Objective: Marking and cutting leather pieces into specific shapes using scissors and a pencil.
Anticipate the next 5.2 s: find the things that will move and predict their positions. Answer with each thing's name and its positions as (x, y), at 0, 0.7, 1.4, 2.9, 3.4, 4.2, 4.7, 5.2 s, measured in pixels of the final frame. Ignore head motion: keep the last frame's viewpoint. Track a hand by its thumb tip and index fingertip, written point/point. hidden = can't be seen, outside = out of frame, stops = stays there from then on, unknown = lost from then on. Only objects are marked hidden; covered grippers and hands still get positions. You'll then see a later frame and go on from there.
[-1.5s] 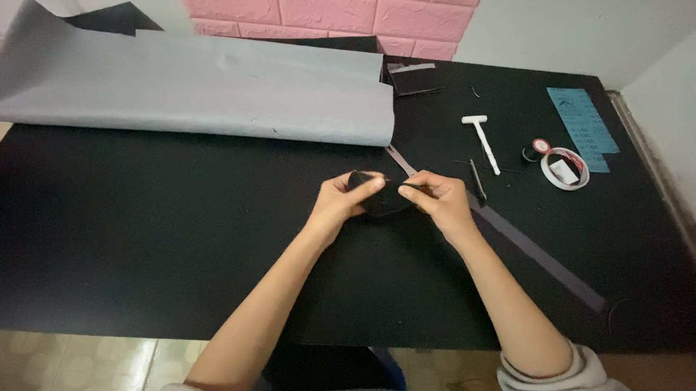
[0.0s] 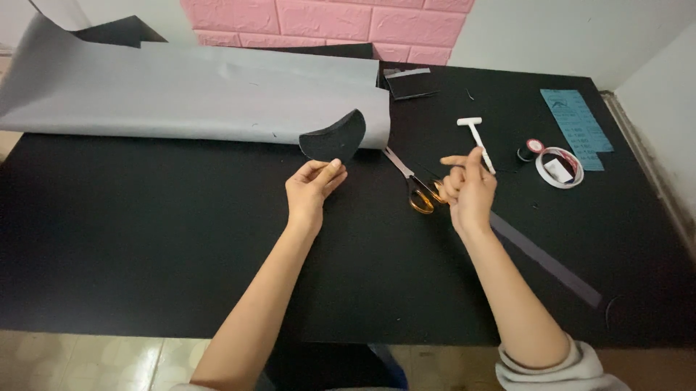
small curved black leather piece: (336, 140) (383, 171) (384, 184) (411, 53) (405, 79) stops
large black leather sheet with grey backing: (202, 91) (202, 91) (202, 91) (202, 91) (202, 91) (206, 129) (214, 159) (222, 159)
left hand: (340, 162)/(335, 164) (358, 183)/(353, 184) (380, 183)/(381, 177) (380, 176)/(396, 180) unknown
right hand: (482, 148)/(446, 162) (416, 167)/(404, 165) (401, 195)/(397, 202) (437, 58)/(438, 67) (435, 36)/(425, 38) (386, 190)/(352, 200) (388, 230)/(356, 227) (397, 259)/(361, 227)

